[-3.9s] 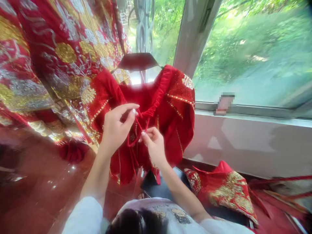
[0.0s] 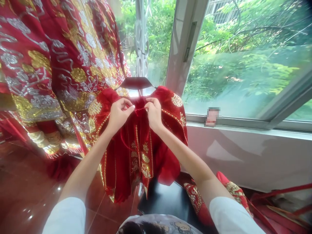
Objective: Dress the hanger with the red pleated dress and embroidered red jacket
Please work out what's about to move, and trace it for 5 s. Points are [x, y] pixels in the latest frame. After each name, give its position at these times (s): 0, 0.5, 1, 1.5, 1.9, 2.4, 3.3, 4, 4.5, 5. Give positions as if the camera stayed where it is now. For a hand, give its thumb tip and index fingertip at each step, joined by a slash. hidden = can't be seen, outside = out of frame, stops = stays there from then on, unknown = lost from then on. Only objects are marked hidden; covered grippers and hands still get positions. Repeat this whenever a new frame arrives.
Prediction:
red pleated dress with drawstring: [140, 142] [142, 141] [143, 139] [141, 137] [142, 136] [141, 136] [143, 137] [143, 137] [142, 138] [145, 136]
left hand: [134, 107]/[132, 108] [119, 100]/[111, 103] [123, 95]/[124, 97] [137, 104]/[136, 106] [136, 106]/[136, 108] [131, 107]/[130, 109] [131, 106]/[130, 105] [129, 106]/[125, 107] [110, 94]/[107, 96] [113, 89]/[113, 99]
right hand: [149, 106]/[146, 101] [158, 96]/[155, 89] [143, 108]/[136, 85] [140, 102]/[135, 83] [140, 105]/[134, 89] [146, 105]/[143, 107] [150, 104]/[148, 104] [155, 100]/[155, 99] [171, 93]/[180, 100] [165, 85]/[167, 93]

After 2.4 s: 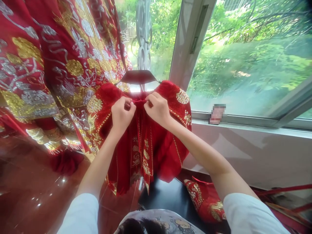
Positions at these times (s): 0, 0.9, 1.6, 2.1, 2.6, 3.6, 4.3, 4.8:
left hand: [131, 104]/[131, 106] [132, 103]/[131, 102] [130, 103]/[126, 104] [109, 90]/[106, 92] [112, 83]/[112, 94] [117, 89]/[117, 91] [107, 83]/[110, 87] unknown
right hand: [148, 102]/[144, 103] [153, 101]/[150, 100] [158, 97]/[158, 96] [176, 88]/[185, 97] [170, 79]/[172, 89] [162, 88]/[160, 91] [172, 83]/[167, 85] [164, 80]/[169, 92]

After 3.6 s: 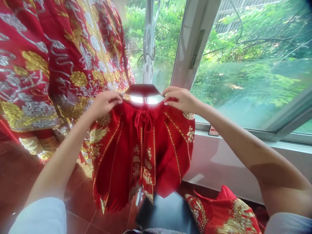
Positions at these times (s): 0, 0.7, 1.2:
red pleated dress with drawstring: [145, 150] [148, 147] [146, 143]
left hand: [121, 101]/[121, 103] [112, 95]/[114, 99] unknown
right hand: [166, 102]/[165, 104] [177, 97]/[171, 99] [169, 94]/[173, 106]

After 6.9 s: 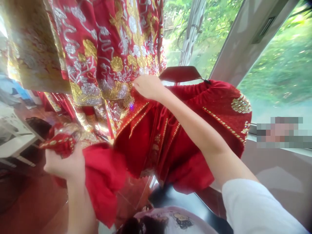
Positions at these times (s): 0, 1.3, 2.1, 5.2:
red jacket with gold embroidery: [93, 170] [142, 81] [145, 87] [195, 72]
left hand: [78, 138]/[65, 137] [137, 93]/[127, 80] [150, 79]/[142, 63] [207, 71]/[217, 53]
right hand: [135, 82]/[136, 87] [163, 67]/[150, 64] [156, 71]/[153, 65] [206, 42]/[213, 48]

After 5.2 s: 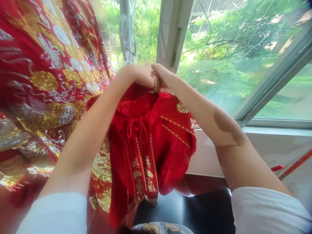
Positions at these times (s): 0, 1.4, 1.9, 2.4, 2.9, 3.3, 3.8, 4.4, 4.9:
red jacket with gold embroidery: [141, 90] [164, 84] [205, 113] [177, 127] [161, 132] [153, 132] [153, 137] [148, 136] [148, 136]
left hand: [149, 91]/[152, 76] [154, 84]/[153, 83] [167, 98]/[171, 69] [141, 91]/[140, 69] [72, 76]/[66, 93] [107, 121]/[104, 110] [77, 144]/[78, 136] [113, 136]/[108, 134] [108, 98]/[95, 108]
right hand: [142, 68]/[148, 73] [186, 93]/[188, 94] [221, 90]/[221, 94] [205, 167]/[187, 155] [160, 112]/[156, 98] [156, 112]/[160, 96] [172, 122]/[177, 103] [188, 122]/[189, 109] [167, 103]/[166, 112]

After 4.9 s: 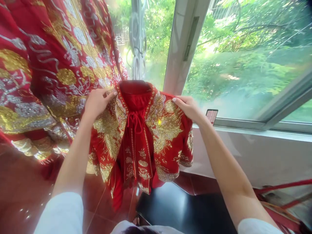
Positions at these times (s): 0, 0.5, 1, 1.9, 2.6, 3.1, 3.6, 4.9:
red jacket with gold embroidery: [151, 129] [155, 130] [158, 128] [153, 126] [157, 126] [160, 125] [159, 125] [156, 126]
left hand: [116, 92]/[105, 100] [112, 89]/[110, 100] [113, 90]/[109, 104] [115, 88]/[108, 101] [110, 78]/[103, 94] unknown
right hand: [171, 97]/[170, 107] [176, 94]/[171, 103] [163, 85]/[162, 94] [152, 87]/[163, 93] [153, 74]/[163, 82] [156, 75]/[167, 83] [152, 73]/[163, 81] [153, 79]/[165, 84]

